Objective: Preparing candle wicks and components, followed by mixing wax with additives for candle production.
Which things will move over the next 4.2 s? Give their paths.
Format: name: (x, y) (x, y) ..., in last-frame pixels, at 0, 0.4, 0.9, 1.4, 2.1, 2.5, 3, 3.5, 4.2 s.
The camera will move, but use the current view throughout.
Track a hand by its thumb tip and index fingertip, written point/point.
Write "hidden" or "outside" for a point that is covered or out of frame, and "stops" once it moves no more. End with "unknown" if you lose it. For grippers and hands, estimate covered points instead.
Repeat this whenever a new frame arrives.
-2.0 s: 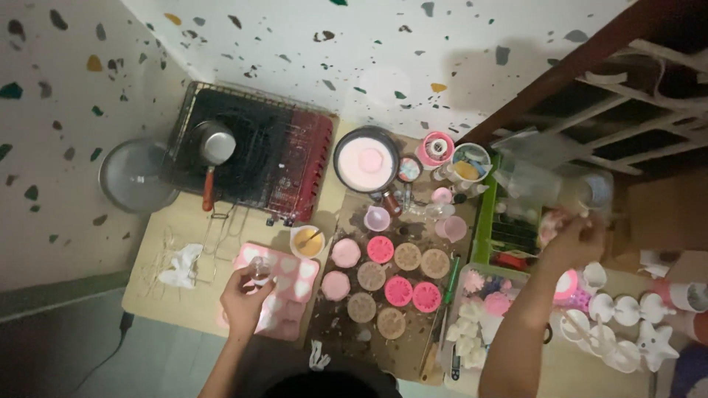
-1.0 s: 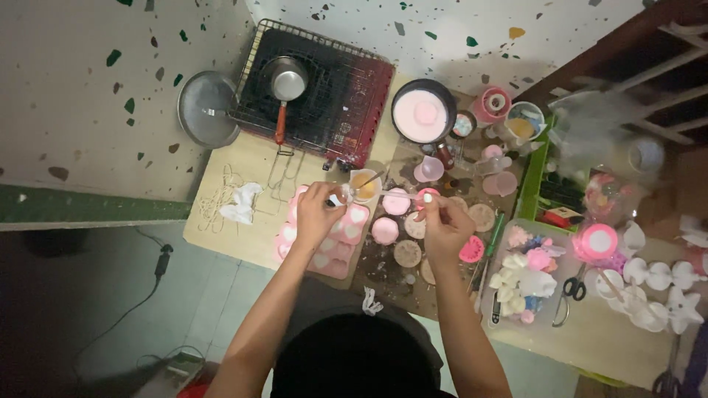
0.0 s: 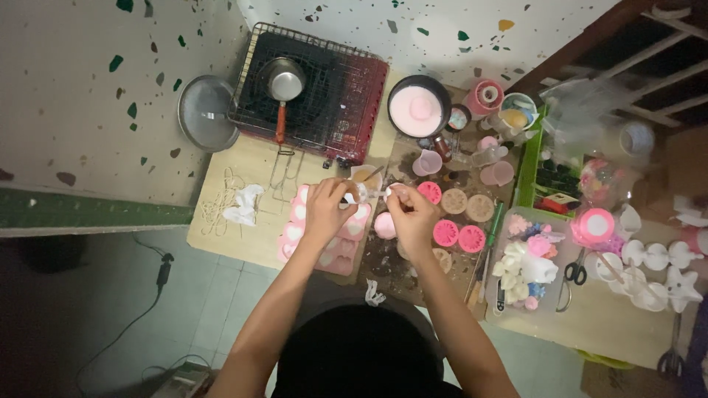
small clear glass bottle: (353, 193) (352, 194) (352, 193) (341, 185) (340, 186) (339, 186) (343, 188) (360, 190) (360, 189)
clear dropper with white bulb: (379, 193) (378, 193) (379, 189) (414, 190) (395, 186) (393, 187) (395, 187) (383, 189) (385, 188)
left hand: (355, 207)/(351, 187) (354, 207)/(351, 188) (353, 205)/(350, 188) (345, 197)/(341, 186) (343, 198)/(338, 186) (342, 198)/(337, 186) (346, 199)/(343, 187) (359, 202)/(358, 185) (360, 202)/(359, 185)
right hand: (392, 193)/(394, 188) (391, 195)/(392, 188) (393, 191)/(393, 183) (436, 192)/(431, 195) (410, 191)/(409, 186) (411, 189)/(410, 186) (417, 190)/(412, 190) (394, 190)/(393, 187) (397, 190)/(393, 183)

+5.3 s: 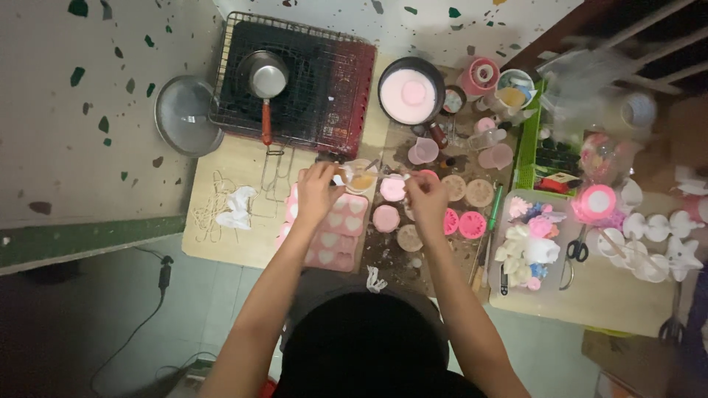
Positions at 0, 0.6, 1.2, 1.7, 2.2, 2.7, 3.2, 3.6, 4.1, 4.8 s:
clear dropper with white bulb: (388, 176) (388, 182) (389, 186) (389, 187) (388, 187) (392, 183) (386, 186) (374, 187) stops
right hand: (409, 179)/(408, 176) (403, 186)/(403, 182) (404, 191)/(404, 187) (401, 193)/(402, 189) (400, 193)/(401, 188) (407, 189)/(408, 184) (404, 190)/(404, 184) (386, 189)/(386, 184) stops

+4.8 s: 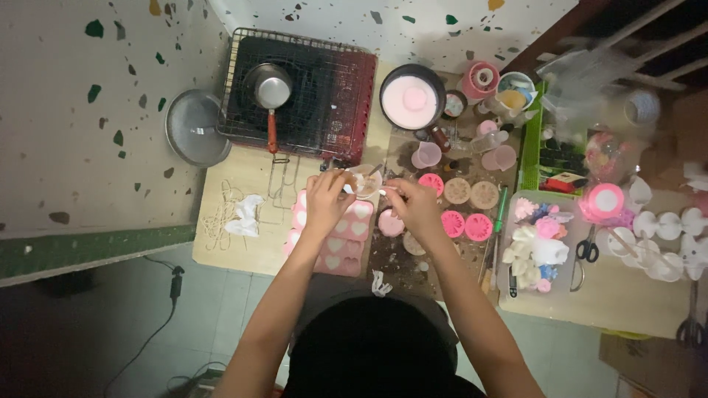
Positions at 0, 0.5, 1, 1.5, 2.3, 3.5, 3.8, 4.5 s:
small clear glass bottle: (352, 185) (342, 175) (338, 175) (333, 180) (319, 185) (327, 173) (339, 160) (388, 138)
clear dropper with white bulb: (377, 190) (406, 183) (393, 189) (394, 191) (400, 184) (396, 191) (388, 189) hidden
left hand: (353, 196)/(349, 177) (345, 185)/(339, 169) (342, 186)/(333, 170) (338, 190)/(328, 172) (327, 195)/(313, 181) (336, 181)/(321, 166) (347, 169)/(335, 154) (400, 146)/(385, 130)
right hand: (387, 192)/(388, 185) (431, 190)/(426, 186) (408, 193)/(407, 191) (403, 197)/(406, 196) (406, 197)/(410, 188) (406, 198)/(404, 193) (401, 195)/(400, 192) (620, 139)/(622, 138)

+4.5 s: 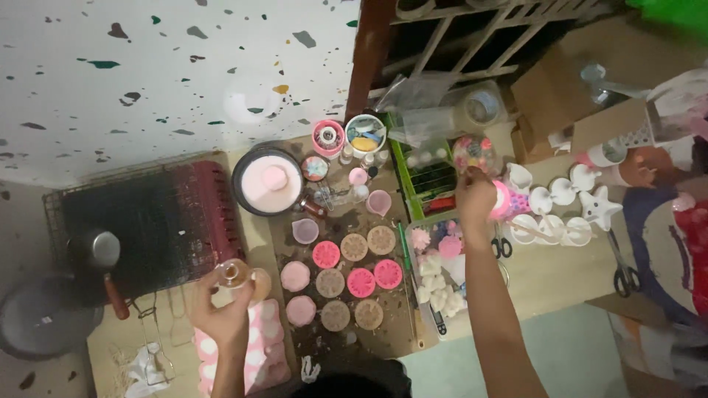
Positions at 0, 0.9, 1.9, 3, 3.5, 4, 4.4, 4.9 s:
small clear glass bottle: (229, 280) (274, 305) (304, 330) (336, 216) (340, 172) (336, 182) stops
left hand: (246, 281)/(222, 274) (287, 311)/(266, 297) (304, 348)/(291, 326) (321, 297)/(307, 280) unknown
right hand: (466, 172)/(469, 169) (395, 339)/(399, 337) (351, 345)/(352, 324) (357, 210)/(350, 198) (341, 167)/(335, 156) (263, 272)/(261, 267) (265, 284)/(266, 281) (257, 286)/(263, 282)

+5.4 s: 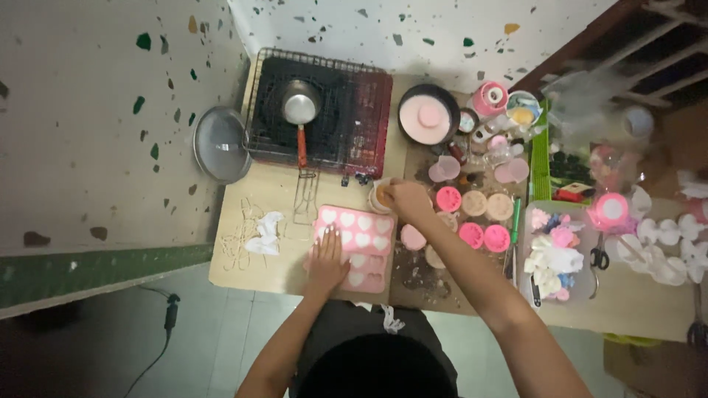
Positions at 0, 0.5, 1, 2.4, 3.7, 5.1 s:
plastic cup of yellow wax: (381, 196) (381, 196) (381, 196) (381, 196) (389, 190) (480, 226)
thin stirring stick: hidden hidden hidden (390, 193) (398, 186) (514, 241)
left hand: (349, 259)/(337, 231) (345, 258)/(332, 233) (344, 258)/(333, 233) (342, 256)/(333, 232) (397, 213)/(373, 179) (487, 245)/(476, 206)
right hand: (386, 198)/(389, 195) (391, 196)/(396, 195) (389, 194)/(395, 193) (391, 197)/(393, 196) (398, 193)/(400, 189) (516, 254)/(521, 247)

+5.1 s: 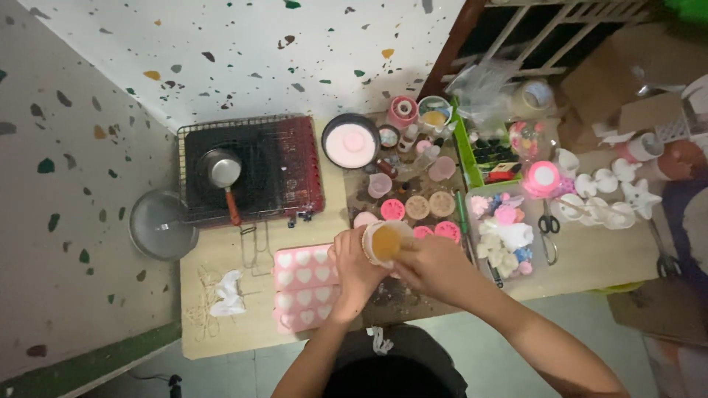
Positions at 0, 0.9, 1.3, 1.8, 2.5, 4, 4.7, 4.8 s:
plastic cup of yellow wax: (386, 243) (408, 242) (407, 236) (404, 236) (405, 237) (396, 238) (389, 238) (386, 238)
thin stirring stick: (393, 252) (416, 253) (419, 243) (412, 242) (414, 231) (401, 239) (393, 239) (394, 244)
left hand: (393, 259)/(367, 228) (412, 257)/(388, 223) (413, 253)/(386, 221) (415, 251)/(386, 220) (415, 255)/(387, 221) (403, 253)/(374, 225) (395, 249)/(367, 224) (394, 251)/(363, 225)
right hand: (398, 264)/(401, 256) (425, 267)/(427, 259) (424, 258)/(429, 252) (423, 253)/(420, 244) (422, 248)/(424, 240) (420, 270)/(415, 259) (409, 265)/(405, 254) (407, 264)/(407, 256)

